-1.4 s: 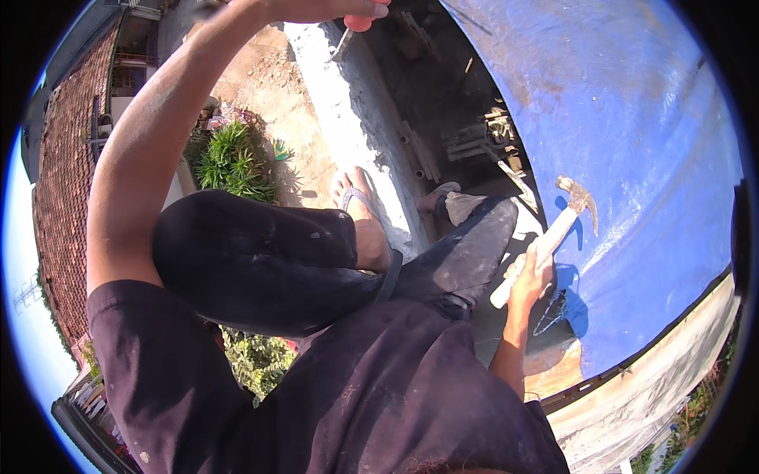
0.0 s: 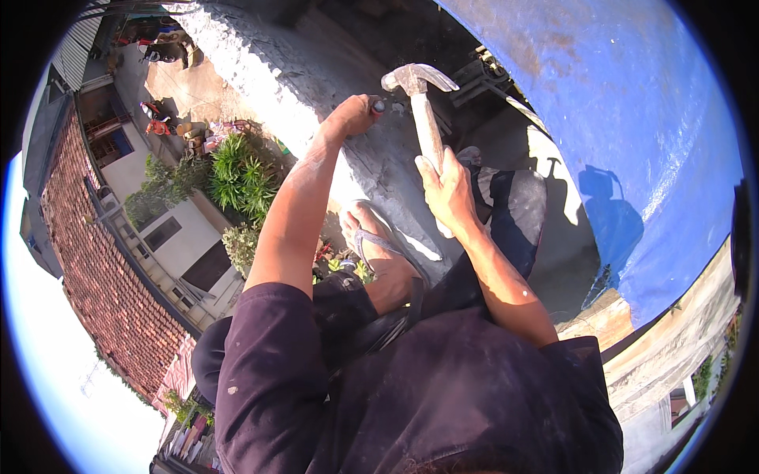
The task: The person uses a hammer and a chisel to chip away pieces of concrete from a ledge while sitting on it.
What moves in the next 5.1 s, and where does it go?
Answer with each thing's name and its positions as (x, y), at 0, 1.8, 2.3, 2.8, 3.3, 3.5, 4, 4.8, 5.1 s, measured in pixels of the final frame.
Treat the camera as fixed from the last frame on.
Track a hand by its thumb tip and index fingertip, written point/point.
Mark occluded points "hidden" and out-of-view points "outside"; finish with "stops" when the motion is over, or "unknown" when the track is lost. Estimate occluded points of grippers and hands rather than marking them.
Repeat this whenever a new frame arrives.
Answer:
claw hammer with wooden handle: (429, 136) (590, 332) (589, 328) (588, 327) (584, 332) (586, 328) (587, 329) (593, 332) (583, 333)
chisel with red-orange grip: (378, 107) (157, 192) (56, 373) hidden (550, 194) (577, 302) (502, 436) (302, 450) (364, 409)
left hand: (375, 113)/(376, 108) (198, 210)/(186, 147) (80, 391)/(22, 259) unknown
right hand: (418, 157)/(432, 165) (582, 325)/(588, 338) (580, 322)/(581, 336) (582, 319)/(589, 334) (578, 322)/(584, 338) (581, 320)/(588, 335) (582, 321)/(587, 336) (585, 323)/(584, 332) (576, 328)/(578, 338)

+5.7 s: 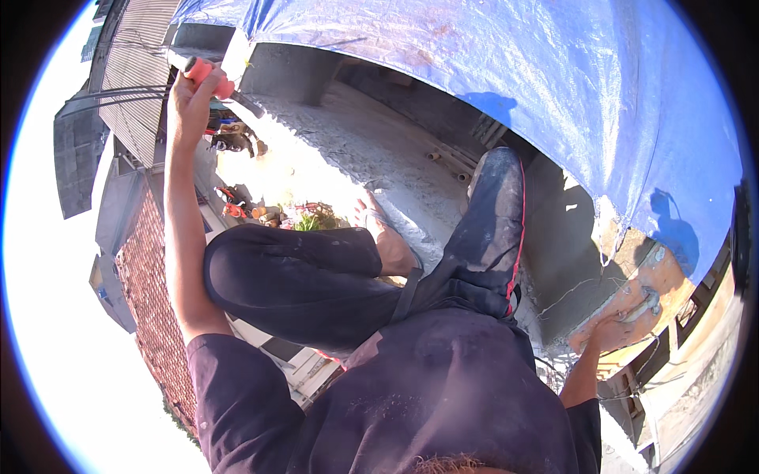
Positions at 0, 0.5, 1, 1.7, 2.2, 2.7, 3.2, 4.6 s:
claw hammer with wooden handle: (633, 315) (632, 313) (631, 306) (631, 301) (633, 305) (595, 473) hidden hidden
chisel with red-orange grip: (213, 81) (214, 73) (255, 137) (291, 147) (314, 154) (333, 123) (343, 131) (352, 152)
left hand: (214, 74)/(213, 71) (222, 81)/(219, 73) (264, 139)/(264, 132) (321, 177)/(320, 170) (319, 158)/(317, 152) (337, 127)/(337, 126) (345, 131)/(349, 132) (356, 152)/(358, 144)
right hand: (624, 310)/(631, 323) (623, 310)/(633, 321) (618, 307)/(629, 318) (618, 301)/(628, 314) (623, 301)/(627, 312) (611, 454)/(611, 452) unknown

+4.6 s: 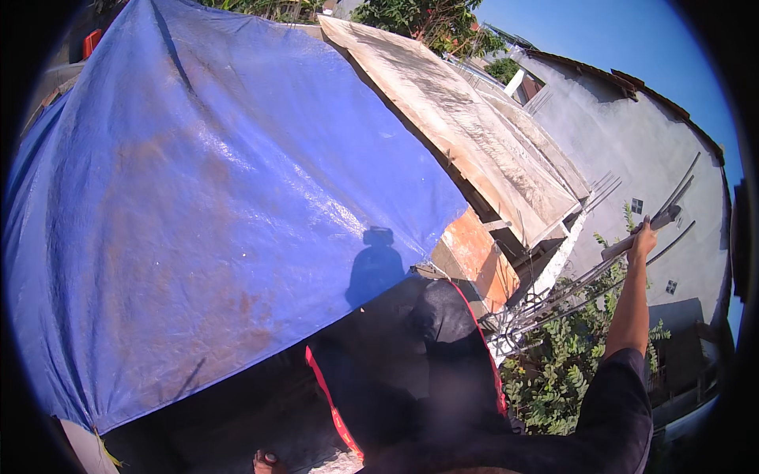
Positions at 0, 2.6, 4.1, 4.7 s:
claw hammer with wooden handle: (638, 237) (612, 287) (437, 396) (437, 397)
chisel with red-orange grip: (269, 460) (226, 470) (229, 470) (224, 473)
left hand: (272, 457)/(263, 451) (236, 464)/(232, 468) (241, 466)/(236, 469) (232, 464)/(224, 469)
right hand: (645, 214)/(642, 222) (617, 268)/(618, 276) (420, 392)/(452, 404) (421, 391)/(452, 401)

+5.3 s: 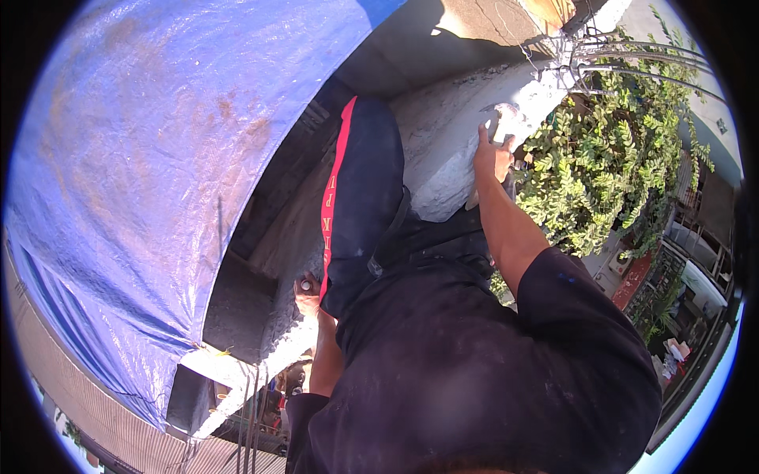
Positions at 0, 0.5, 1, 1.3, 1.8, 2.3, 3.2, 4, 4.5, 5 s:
claw hammer with wooden handle: (493, 136) (500, 133) (498, 138) (472, 159) (462, 157) (469, 163) (461, 146) (469, 154) (481, 170) (517, 269)
chisel with red-orange grip: (306, 286) (289, 292) (274, 298) (274, 310) (289, 314) (290, 316) hidden (192, 265) (310, 181) (443, 156)
left hand: (309, 273)/(308, 283) (309, 272)/(309, 278) (278, 285)/(279, 290) (280, 297)/(280, 302) (291, 301)/(290, 306) (291, 305)/(290, 310) (257, 289)/(259, 296) (209, 247)/(209, 248) (338, 180)/(332, 173) (455, 172)/(451, 161)
right hand: (483, 130)/(518, 144) (487, 120)/(521, 135) (484, 127)/(511, 131) (456, 153)/(503, 157) (450, 154)/(502, 165) (451, 156)/(504, 169) (447, 146)/(498, 161) (452, 143)/(504, 159) (472, 189)/(484, 193) (482, 284)/(483, 281)

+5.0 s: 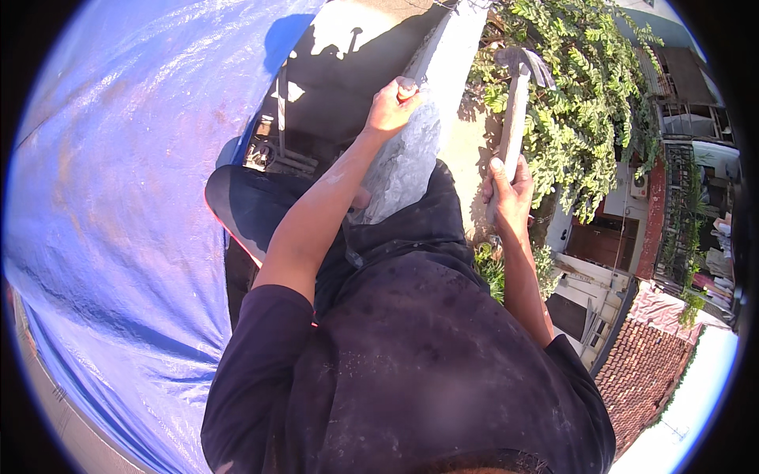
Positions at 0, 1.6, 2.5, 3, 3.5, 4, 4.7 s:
claw hammer with wooden handle: (514, 128) (487, 151) (434, 132) (434, 120) (439, 135) (437, 128) (428, 110)
chisel with red-orange grip: (406, 89) (401, 106) (407, 116) (403, 116) (412, 116) (415, 125) (397, 120)
left hand: (422, 96)/(415, 91) (411, 116)/(412, 109) (415, 124)/(413, 113) (416, 126)/(413, 114) (422, 127)/(417, 112) (415, 132)/(414, 117) (408, 129)/(404, 112)
right hand: (492, 158)/(495, 163) (473, 183)/(474, 175) (443, 156)/(460, 145) (440, 156)/(460, 150) (449, 163)/(469, 157) (447, 155)/(464, 148) (431, 154)/(450, 144)

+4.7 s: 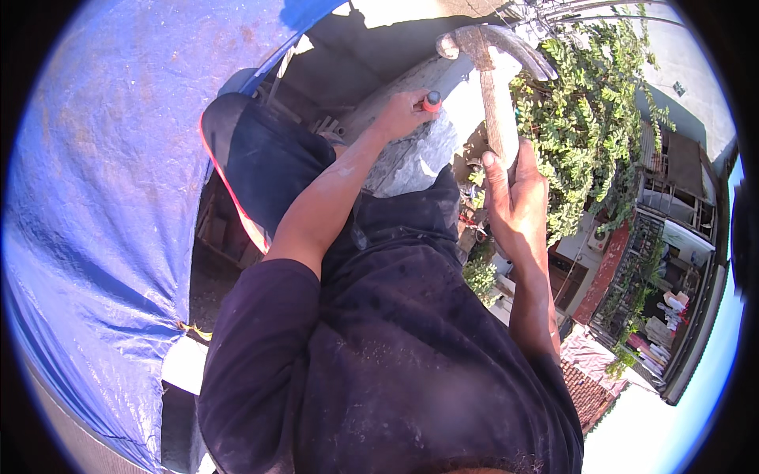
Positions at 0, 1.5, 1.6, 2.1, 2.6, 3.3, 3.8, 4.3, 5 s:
claw hammer with wooden handle: (498, 113) (462, 123) (481, 106) (506, 118) (468, 126) (491, 159) (497, 154) (475, 138) (493, 129)
chisel with red-orange grip: (429, 104) (432, 106) (428, 104) (439, 109) (434, 109) (400, 87) (422, 104) (433, 103) (418, 97)
left hand: (438, 116)/(439, 99) (437, 116)/(437, 101) (435, 117)/(435, 102) (442, 121)/(442, 107) (436, 121)/(436, 106) (408, 97)/(407, 86) (424, 112)/(428, 98) (430, 111)/(433, 100) (420, 108)/(423, 93)
right hand: (490, 154)/(501, 151) (464, 148)/(481, 142) (473, 144)/(490, 139) (477, 149)/(496, 146) (468, 152)/(488, 149) (480, 182)/(484, 186) (486, 180)/(486, 175) (466, 169)/(485, 160) (471, 164)/(488, 158)

